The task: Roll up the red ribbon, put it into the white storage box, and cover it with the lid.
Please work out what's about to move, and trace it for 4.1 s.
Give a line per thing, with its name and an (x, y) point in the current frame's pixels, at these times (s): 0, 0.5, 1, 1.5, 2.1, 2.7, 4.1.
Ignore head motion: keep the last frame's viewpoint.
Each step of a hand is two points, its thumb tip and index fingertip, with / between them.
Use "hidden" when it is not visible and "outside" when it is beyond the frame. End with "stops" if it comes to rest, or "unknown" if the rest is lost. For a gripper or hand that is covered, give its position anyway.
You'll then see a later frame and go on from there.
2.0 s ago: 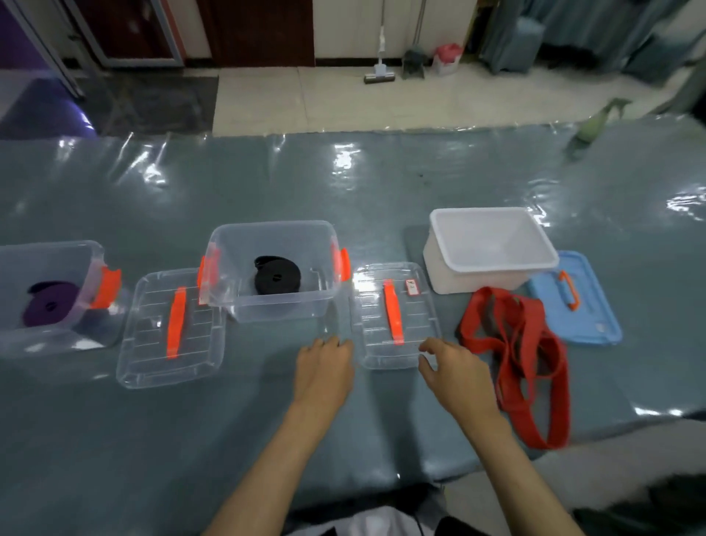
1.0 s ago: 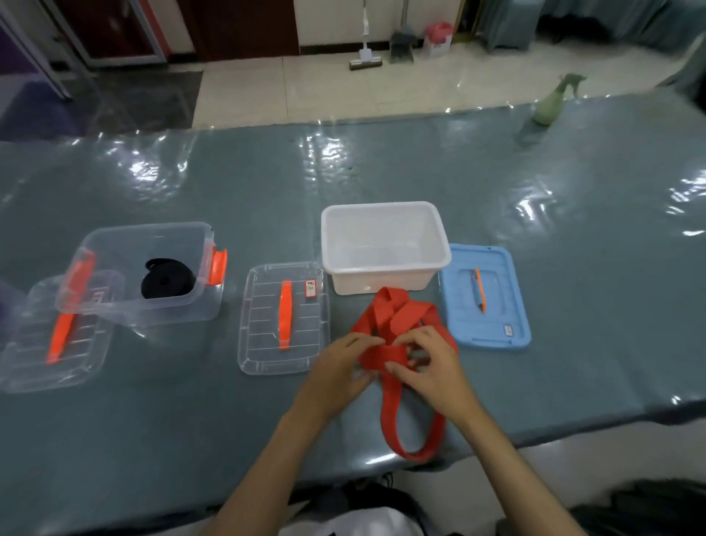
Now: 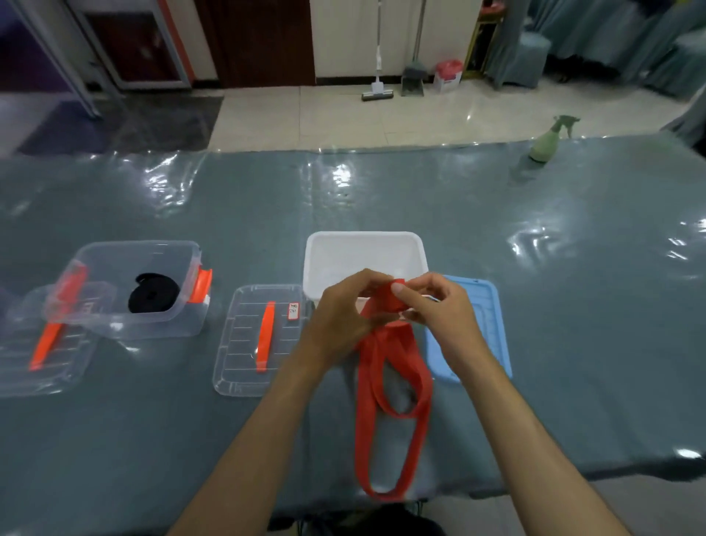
red ribbon: (388, 345) (439, 317) (440, 312) (370, 322) (332, 325) (324, 342) (359, 216)
left hand: (396, 313)/(390, 279) (427, 271)/(414, 246) (419, 264)/(410, 237) (366, 255)/(367, 231) (339, 232)/(321, 222) (336, 235)/(334, 213) (357, 240)/(349, 212)
right hand: (393, 289)/(402, 292) (436, 257)/(433, 256) (423, 244)/(411, 252) (378, 248)/(373, 232) (350, 241)/(365, 226) (353, 241)/(362, 213) (369, 221)/(376, 200)

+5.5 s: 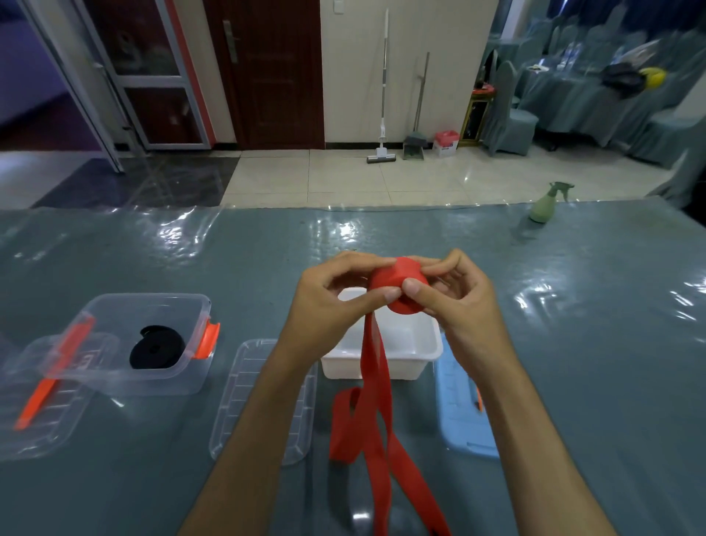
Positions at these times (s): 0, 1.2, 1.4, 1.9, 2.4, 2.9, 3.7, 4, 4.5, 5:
red ribbon: (397, 282) (454, 153) (457, 125) (495, 77) (465, 85) (430, 137) (454, 109) (427, 193) (415, 252) (413, 275)
left hand: (394, 290)/(390, 257) (440, 148)/(444, 96) (449, 109)/(446, 70) (460, 83)/(460, 36) (439, 92)/(447, 22) (412, 117)/(412, 69) (417, 102)/(410, 64) (407, 165)/(403, 139) (392, 244)/(385, 227) (407, 271)/(382, 210)
right hand: (404, 283)/(428, 277) (490, 125)/(491, 101) (489, 100)/(513, 101) (531, 35)/(557, 32) (512, 48)/(506, 37) (460, 114)/(473, 124) (500, 62)/(509, 87) (447, 172)/(469, 189) (429, 240)/(444, 212) (428, 257)/(430, 232)

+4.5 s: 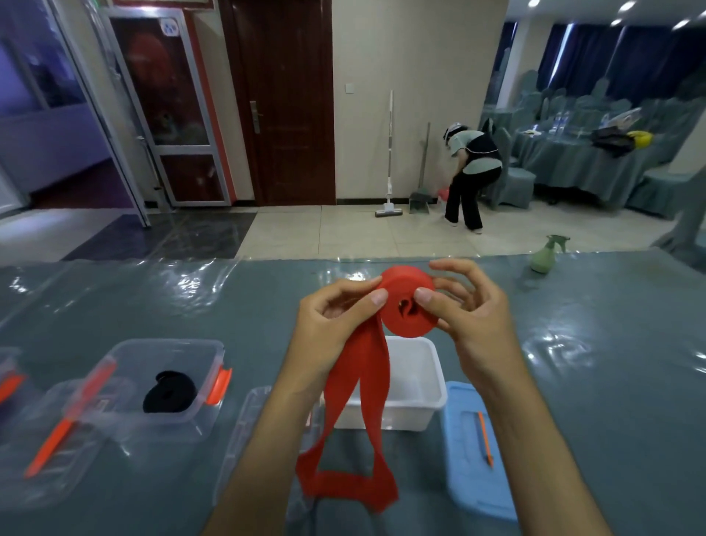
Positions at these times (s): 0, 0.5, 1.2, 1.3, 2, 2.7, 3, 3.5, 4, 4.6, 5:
red ribbon: (406, 301) (404, 320) (414, 310) (408, 310) (400, 333) (404, 331) (409, 331) (429, 336) (448, 330) (459, 331) (458, 332)
left hand: (386, 293)/(381, 279) (399, 316)/(378, 265) (403, 308)/(388, 277) (398, 306)/(373, 264) (395, 348)/(383, 313) (353, 435)/(350, 378) (348, 458)/(359, 424) (356, 485)/(362, 475) (367, 468)/(363, 460) (302, 467)/(305, 461) (320, 491)/(316, 459)
right hand: (416, 290)/(429, 267) (416, 305)/(418, 284) (424, 301)/(443, 277) (420, 303)/(435, 284) (408, 316)/(420, 309) (409, 325)/(418, 289) (415, 323)/(422, 289) (433, 323)/(441, 292) (452, 316)/(462, 288) (467, 322)/(479, 295) (467, 322)/(480, 297)

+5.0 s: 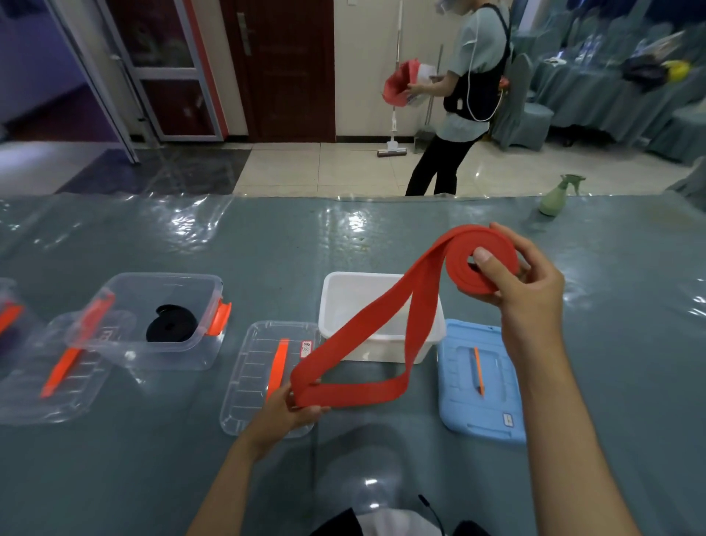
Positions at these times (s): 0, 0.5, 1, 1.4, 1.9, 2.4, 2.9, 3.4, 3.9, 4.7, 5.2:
red ribbon: (466, 265) (461, 262) (465, 261) (439, 271) (424, 276) (412, 275) (406, 287) (394, 279) (396, 267) (405, 263) (414, 270)
left hand: (321, 413)/(316, 385) (305, 385)/(300, 395) (312, 412)/(295, 409) (343, 346)/(336, 350) (409, 290)/(402, 261) (398, 279)/(392, 250) (400, 285)/(392, 255) (391, 272)/(371, 239) (381, 268)/(373, 239) (391, 264)/(366, 197) (394, 274)/(380, 238)
right hand: (479, 250)/(494, 225) (474, 251)/(492, 225) (482, 243)/(499, 213) (444, 273)/(458, 226) (431, 282)/(443, 219) (438, 254)/(427, 232) (426, 278)/(433, 259) (404, 286)/(421, 251) (408, 265)/(422, 222) (415, 269)/(443, 206) (426, 266)/(449, 239)

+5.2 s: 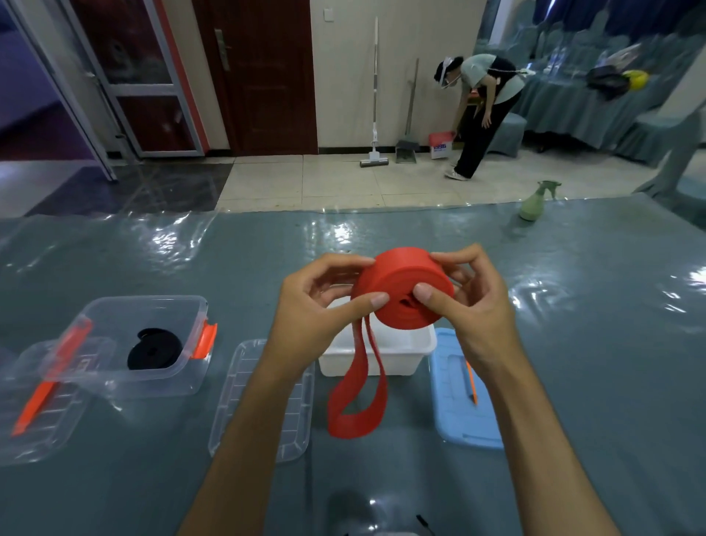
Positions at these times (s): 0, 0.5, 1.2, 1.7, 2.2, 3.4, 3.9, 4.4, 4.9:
red ribbon: (403, 288) (395, 300) (399, 303) (397, 304) (413, 296) (397, 294) (393, 313) (405, 308) (390, 303)
left hand: (383, 293)/(368, 257) (390, 297)/(380, 261) (381, 296)/(374, 268) (375, 300)/(368, 274) (385, 314)/(379, 269) (367, 305)/(360, 266) (368, 301)/(353, 288) (358, 300)/(360, 290) (367, 307)/(356, 294)
right hand: (415, 285)/(436, 256) (412, 304)/(436, 279) (412, 310)/(437, 280) (416, 314)/(435, 273) (438, 277)/(443, 252) (406, 297)/(422, 260) (395, 304)/(423, 281) (407, 290)/(417, 275) (398, 292)/(410, 290)

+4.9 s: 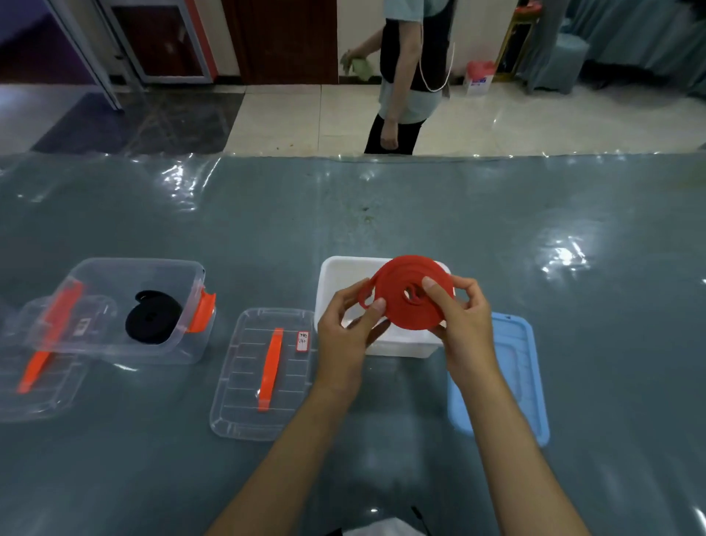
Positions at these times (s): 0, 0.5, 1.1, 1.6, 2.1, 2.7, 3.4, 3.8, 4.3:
red ribbon: (411, 293) (387, 303) (378, 310) (377, 313) (377, 313) (377, 313) hidden hidden hidden
blue lid with orange handle: (510, 376) (510, 376) (510, 376) (510, 376) (508, 363) (428, 296) (386, 300) (387, 299) (394, 301)
left hand: (383, 300)/(371, 282) (367, 294)/(360, 289) (358, 304)/(354, 297) (351, 345)/(354, 331) (338, 371)/(349, 326) (325, 321)/(319, 298) (334, 317)/(315, 296) (335, 305)/(316, 287) (343, 315)/(320, 294)
right hand: (423, 282)/(438, 280) (397, 303)/(400, 303) (384, 307)/(385, 302) (482, 325)/(485, 316) (514, 378)/(514, 381) (451, 296)/(443, 291) (445, 305)/(451, 287) (451, 301)/(456, 287) (463, 312)/(471, 297)

